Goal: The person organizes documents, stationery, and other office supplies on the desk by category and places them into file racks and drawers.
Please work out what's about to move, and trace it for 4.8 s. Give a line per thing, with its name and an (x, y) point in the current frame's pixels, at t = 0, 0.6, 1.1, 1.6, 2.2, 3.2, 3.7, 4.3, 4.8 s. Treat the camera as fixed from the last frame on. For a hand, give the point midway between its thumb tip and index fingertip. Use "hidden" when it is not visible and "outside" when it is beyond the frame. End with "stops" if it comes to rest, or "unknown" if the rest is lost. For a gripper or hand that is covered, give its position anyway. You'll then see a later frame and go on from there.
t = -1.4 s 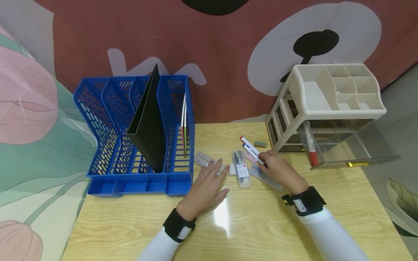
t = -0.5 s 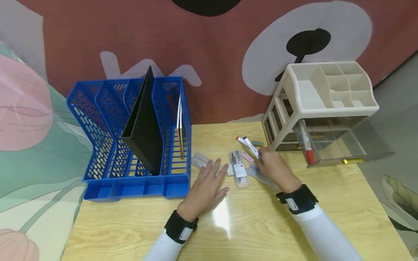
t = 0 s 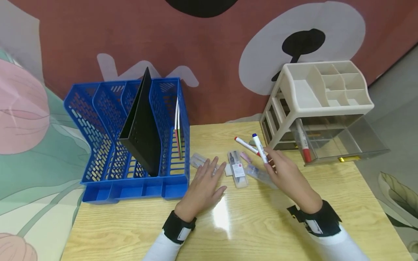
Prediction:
white marker with blue cap: (260, 148) (301, 143) (333, 134) (336, 131) (334, 128) (320, 134) (313, 136) (306, 134) hidden
left hand: (228, 175) (232, 180) (235, 188) (237, 193) (236, 196) (229, 198) (223, 195) (216, 194) (217, 194)
right hand: (266, 157) (308, 154) (344, 141) (351, 139) (346, 134) (323, 136) (316, 137) (311, 136) (304, 135)

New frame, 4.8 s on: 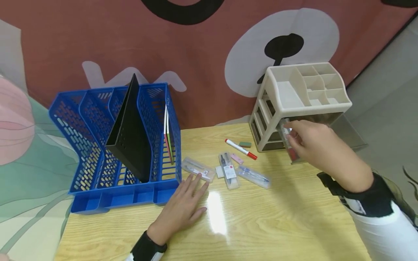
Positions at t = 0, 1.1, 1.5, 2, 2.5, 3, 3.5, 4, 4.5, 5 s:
white marker with red cap: (241, 149) (241, 149) (241, 149) (238, 147) (236, 148) (235, 149) (237, 150) (246, 152) (253, 148) (278, 139)
left hand: (209, 196) (213, 188) (215, 186) (219, 183) unknown
right hand: (288, 134) (254, 151) (248, 153) (247, 152) (245, 152) (242, 156) (243, 153) (252, 159) (261, 158) (288, 146)

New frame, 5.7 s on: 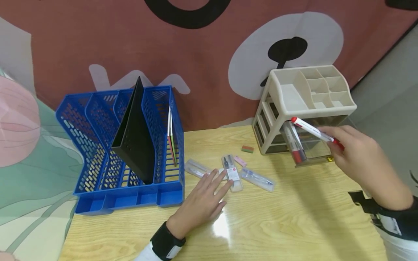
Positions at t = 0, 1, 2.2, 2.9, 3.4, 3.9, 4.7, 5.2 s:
white marker with red cap: (315, 132) (316, 130) (302, 137) stops
left hand: (231, 193) (221, 197) (214, 194) (212, 193) (215, 193) stops
right hand: (328, 137) (324, 135) (303, 138) (312, 137) (326, 142) (355, 150) (345, 157) (343, 152)

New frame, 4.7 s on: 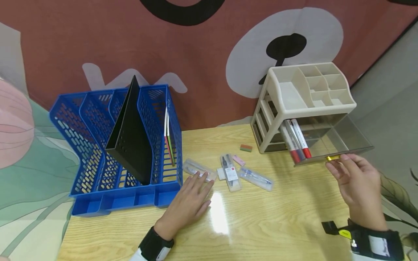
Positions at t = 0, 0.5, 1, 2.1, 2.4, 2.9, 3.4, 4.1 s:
clear drawer with gold handle: (325, 140) (325, 140) (317, 130) (310, 122) stops
left hand: (213, 192) (214, 195) (213, 199) (207, 201) (208, 201) (207, 199) (212, 193) (221, 192)
right hand: (345, 157) (342, 151) (334, 137) (321, 120) (320, 122) (319, 128) (312, 135) (306, 133)

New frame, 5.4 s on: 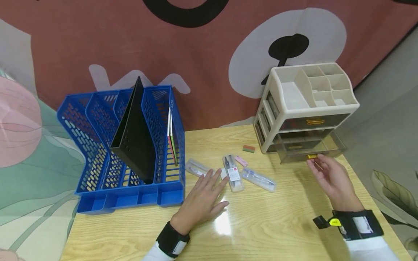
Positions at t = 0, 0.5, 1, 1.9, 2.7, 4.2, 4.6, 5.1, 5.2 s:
left hand: (230, 191) (230, 191) (228, 190) (219, 187) (215, 188) (210, 193) stops

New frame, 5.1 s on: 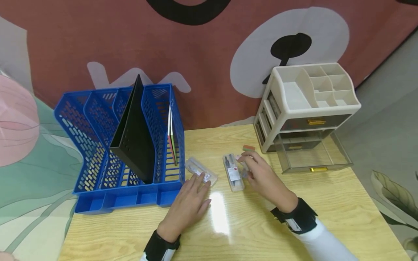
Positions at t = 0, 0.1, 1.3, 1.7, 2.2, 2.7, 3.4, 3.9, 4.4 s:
left hand: (212, 192) (212, 192) (217, 189) (223, 190) (224, 192) (223, 191) (217, 192) (211, 194) (207, 199)
right hand: (246, 166) (250, 166) (297, 146) (294, 149) (292, 154) (291, 158) (291, 152) (283, 147) (258, 150)

